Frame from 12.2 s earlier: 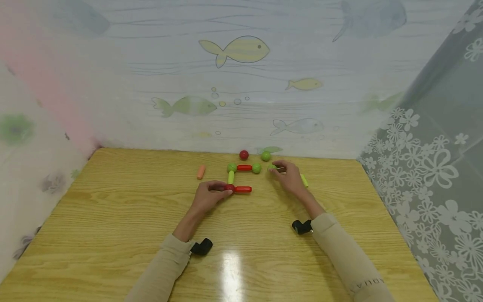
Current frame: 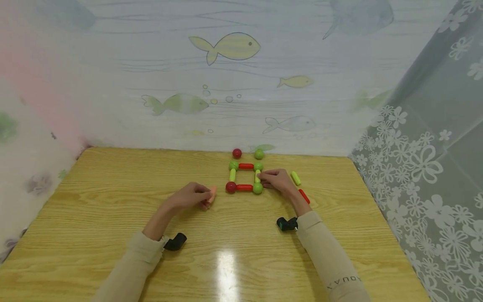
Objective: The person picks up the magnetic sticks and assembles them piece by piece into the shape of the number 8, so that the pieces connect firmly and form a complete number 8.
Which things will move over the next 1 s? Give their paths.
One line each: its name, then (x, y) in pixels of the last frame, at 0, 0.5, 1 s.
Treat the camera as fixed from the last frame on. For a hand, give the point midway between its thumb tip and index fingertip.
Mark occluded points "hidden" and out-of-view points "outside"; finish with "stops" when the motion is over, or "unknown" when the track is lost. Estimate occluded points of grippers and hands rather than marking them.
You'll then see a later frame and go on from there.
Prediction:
peach magnetic stick: (212, 195) (236, 218) (241, 219)
left hand: (211, 197) (228, 214) (232, 212)

